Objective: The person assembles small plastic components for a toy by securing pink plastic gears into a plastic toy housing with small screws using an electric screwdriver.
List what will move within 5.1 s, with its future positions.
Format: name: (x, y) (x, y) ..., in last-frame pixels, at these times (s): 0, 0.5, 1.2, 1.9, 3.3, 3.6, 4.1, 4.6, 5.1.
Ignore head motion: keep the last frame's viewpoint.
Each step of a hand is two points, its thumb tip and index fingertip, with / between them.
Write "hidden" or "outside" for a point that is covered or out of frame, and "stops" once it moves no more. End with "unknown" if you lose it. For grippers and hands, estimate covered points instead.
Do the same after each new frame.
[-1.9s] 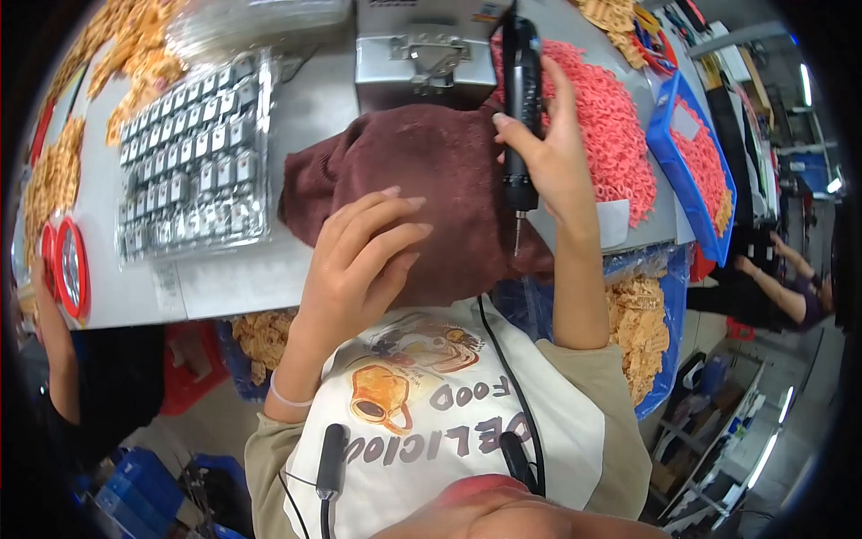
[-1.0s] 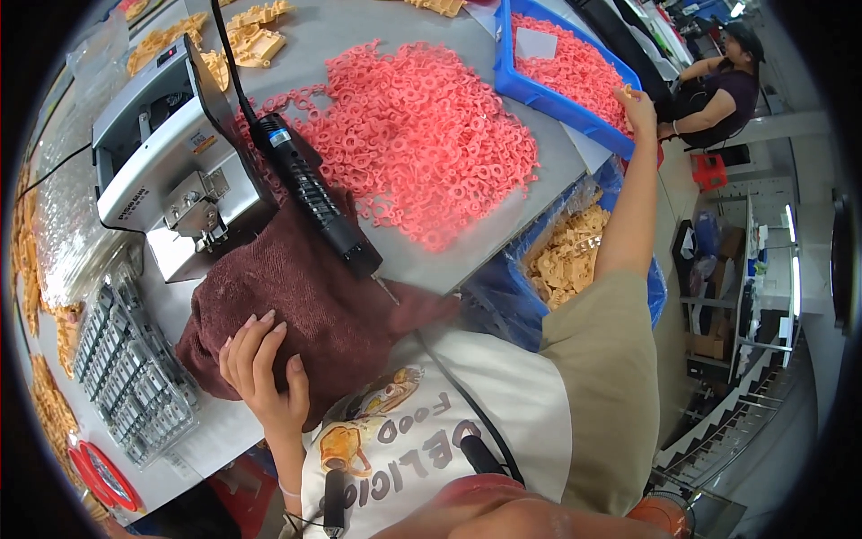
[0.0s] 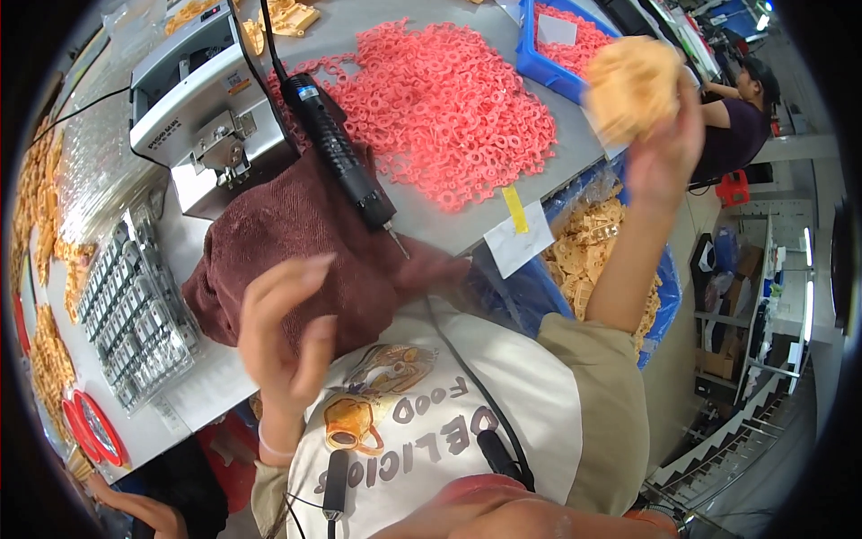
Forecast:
beige plastic toy housing: (630, 89) (342, 289) (217, 291) (248, 265) (270, 256) stops
blue tray of pink gears: (568, 49) (604, 74) (580, 72) (570, 70) stops
small silver motor: hidden hidden hidden hidden (131, 390) (122, 416) (232, 272) (253, 251) (272, 233)
left hand: (327, 317)/(310, 271) (333, 326)/(304, 250) (197, 333)/(181, 280) (264, 286)/(239, 284) (136, 379)/(121, 385) (118, 413)/(107, 409) (243, 277)/(217, 254) (267, 246)/(267, 219) (277, 255)/(269, 220)
right hand: (662, 115)/(660, 56) (617, 96)/(625, 83) (555, 72)/(559, 59) (303, 288)/(270, 239) (362, 221)/(350, 199) (412, 212)/(405, 195) (483, 174)/(474, 165) (485, 96)/(477, 87) (450, 73)/(449, 60)

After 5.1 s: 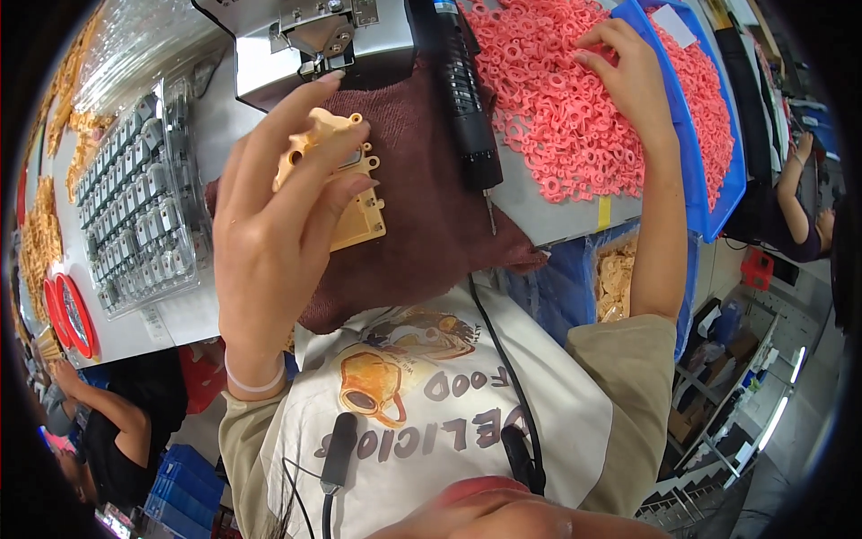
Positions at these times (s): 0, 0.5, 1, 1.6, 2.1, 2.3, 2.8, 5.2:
black electric screwdriver: (465, 101) (465, 101) (465, 101) (465, 101) (465, 101) (465, 101) (465, 101) outside
beige plastic toy housing: (339, 182) (348, 186) (359, 184) (359, 195) (364, 214) (361, 203) (360, 203) (352, 140)
small silver motor: (350, 159) hidden hidden (357, 156) (365, 156) (368, 155) (375, 154) hidden
pink plastic ring gear: hidden (624, 38) (627, 47) (357, 169) (360, 164) (361, 162) (377, 158) hidden
left hand: (346, 188)/(352, 143) (391, 228)/(355, 135) (398, 230)/(367, 134) (399, 223)/(340, 107) (393, 223)/(344, 113) (391, 222)/(342, 112) (396, 227)/(344, 113) (371, 179)/(361, 145)
right hand: (582, 55)/(585, 41) (630, 28)/(623, 28) (630, 57)/(619, 41) (377, 187)/(347, 143) (368, 180)/(347, 160) (380, 168)/(363, 149) (396, 162)/(368, 129) unknown

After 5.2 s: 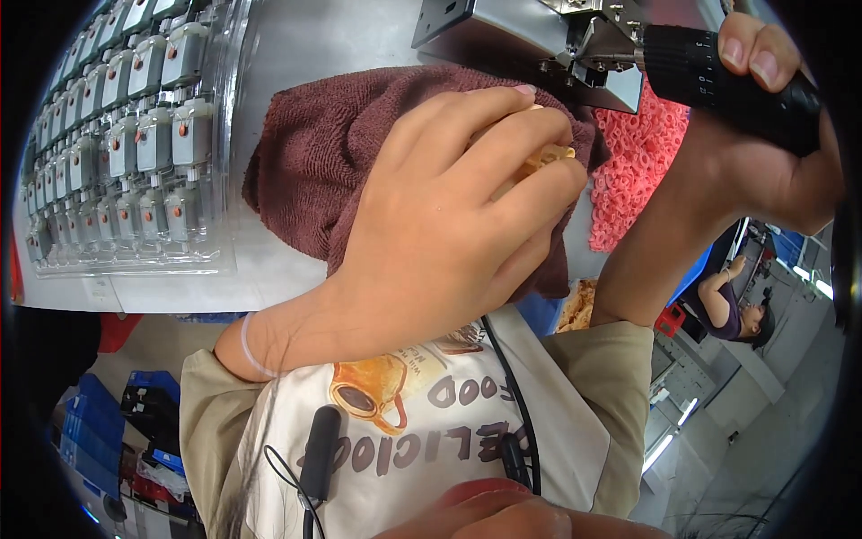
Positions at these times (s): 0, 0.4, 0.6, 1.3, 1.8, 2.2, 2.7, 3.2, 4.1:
black electric screwdriver: (738, 86) (724, 73) (730, 97) (732, 235) (722, 246) (706, 254) (677, 268) (783, 189) (735, 69)
beige plastic toy housing: (544, 159) (537, 151) (536, 150) (517, 218) (517, 223) (519, 217) (517, 214) (516, 220) (532, 221)
pink plastic ring gear: hidden hidden (572, 195) (561, 191) (564, 190) (561, 188) (557, 185) (560, 189) (578, 189)
left hand: (531, 204)/(567, 180) (542, 196)/(568, 173) (540, 194)/(566, 173) (536, 191)/(561, 173) (539, 190)/(560, 174) (536, 190)/(563, 177) (541, 190)/(561, 173) (544, 192)/(560, 170) (550, 188)/(578, 167)

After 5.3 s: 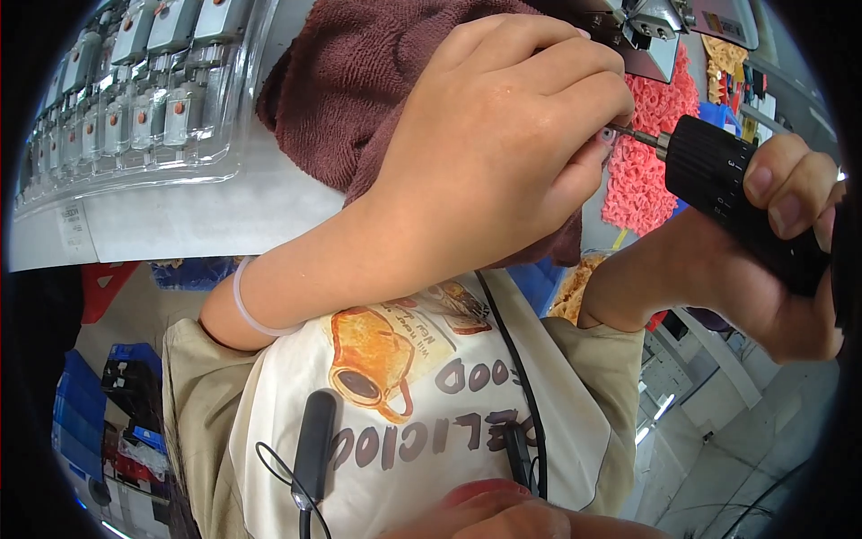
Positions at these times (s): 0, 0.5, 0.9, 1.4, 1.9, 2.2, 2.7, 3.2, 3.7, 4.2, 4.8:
black electric screwdriver: (745, 198) (733, 196) (764, 229) (761, 295) (720, 163) (691, 145) (652, 123) stops
beige plastic toy housing: hidden hidden (584, 154) (307, 323) hidden hidden hidden hidden hidden hidden hidden
bunch of beige toy housings: hidden hidden hidden hidden hidden hidden (784, 79) (723, 27) hidden hidden hidden
left hand: (583, 131)/(604, 100) (585, 129)/(605, 99) (603, 151)/(620, 114) (347, 360)/(320, 258) unknown
right hand: (821, 267)/(810, 206) (818, 264)/(803, 191) (822, 331)/(823, 274) (798, 331)/(790, 312) (725, 142)/(749, 114) (683, 132)/(728, 126) (695, 107)/(701, 76) (708, 9)/(725, 22) unknown

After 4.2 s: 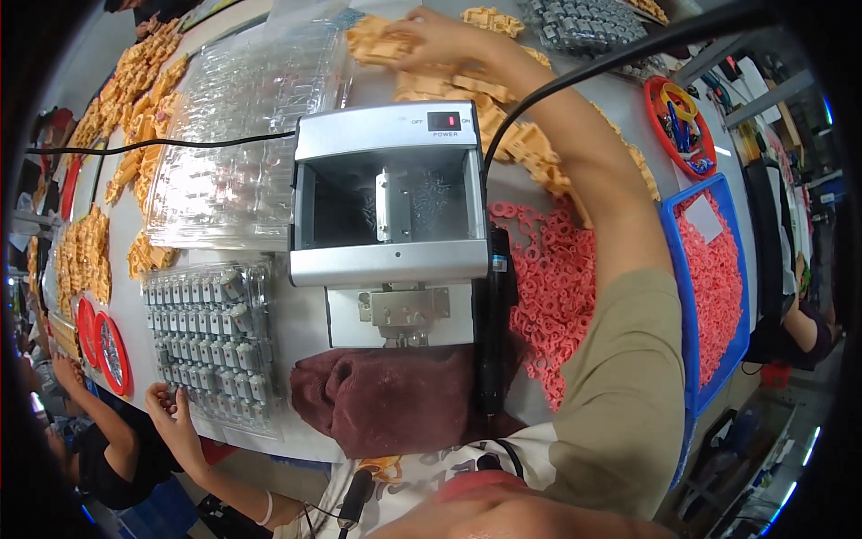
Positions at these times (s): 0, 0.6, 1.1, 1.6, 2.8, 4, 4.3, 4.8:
small silver motor: (171, 398) (159, 401) (147, 405) (179, 413) (425, 412) (419, 393) stops
bunch of beige toy housings: (384, 43) (481, 90) (481, 90) hidden hidden hidden hidden hidden
beige plastic toy housing: (492, 22) (490, 28) (527, 52) (561, 289) (410, 416) stops
left hand: (175, 388)/(165, 386) (168, 384)/(160, 379) (152, 403)/(141, 392) (175, 425)/(160, 389) (415, 410)/(418, 406) (435, 441)/(406, 374) (431, 453)/(396, 371) (433, 459)/(397, 367)
right hand: (398, 70)/(386, 32) (475, 32)/(477, 8) (541, 73)/(529, 32) (594, 310)/(578, 259) (535, 412)/(514, 392) (565, 328)/(574, 302) (576, 323)/(581, 308) (623, 309)/(630, 296)

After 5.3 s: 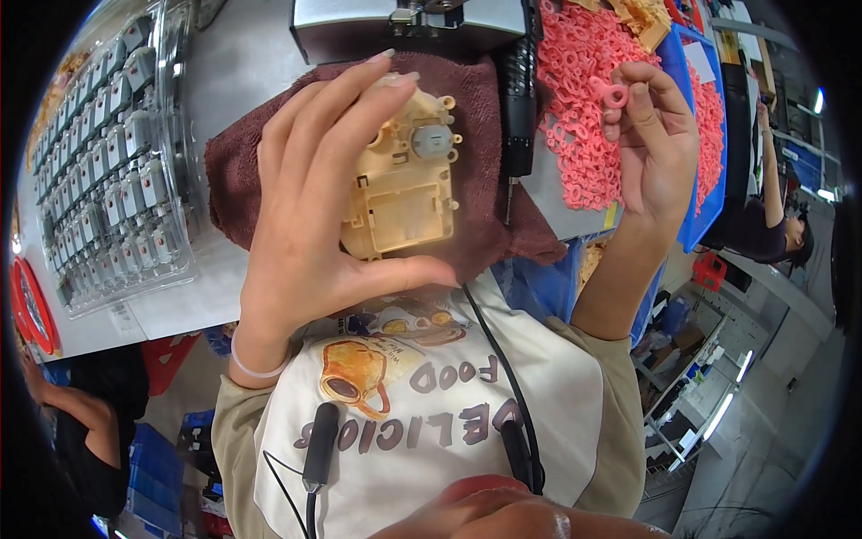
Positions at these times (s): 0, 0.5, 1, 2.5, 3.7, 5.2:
black electric screwdriver: (519, 92) (519, 92) (519, 92) (519, 92) outside (702, 112)
beige plastic toy housing: (401, 178) (410, 177) (404, 184) (403, 177) (430, 100) (407, 184)
pink plastic ring gear: (610, 93) (433, 118) (445, 128) (428, 144) (450, 140) (441, 139)
left hand: (448, 280)/(402, 85) (440, 241)/(411, 88) (439, 241)/(407, 92) (432, 213)/(408, 84) (426, 156)/(435, 122) (432, 154)/(434, 131)
right hand: (639, 84)/(623, 59) (456, 114)/(447, 89) (466, 148)/(450, 104) (515, 71)/(562, 23) unknown

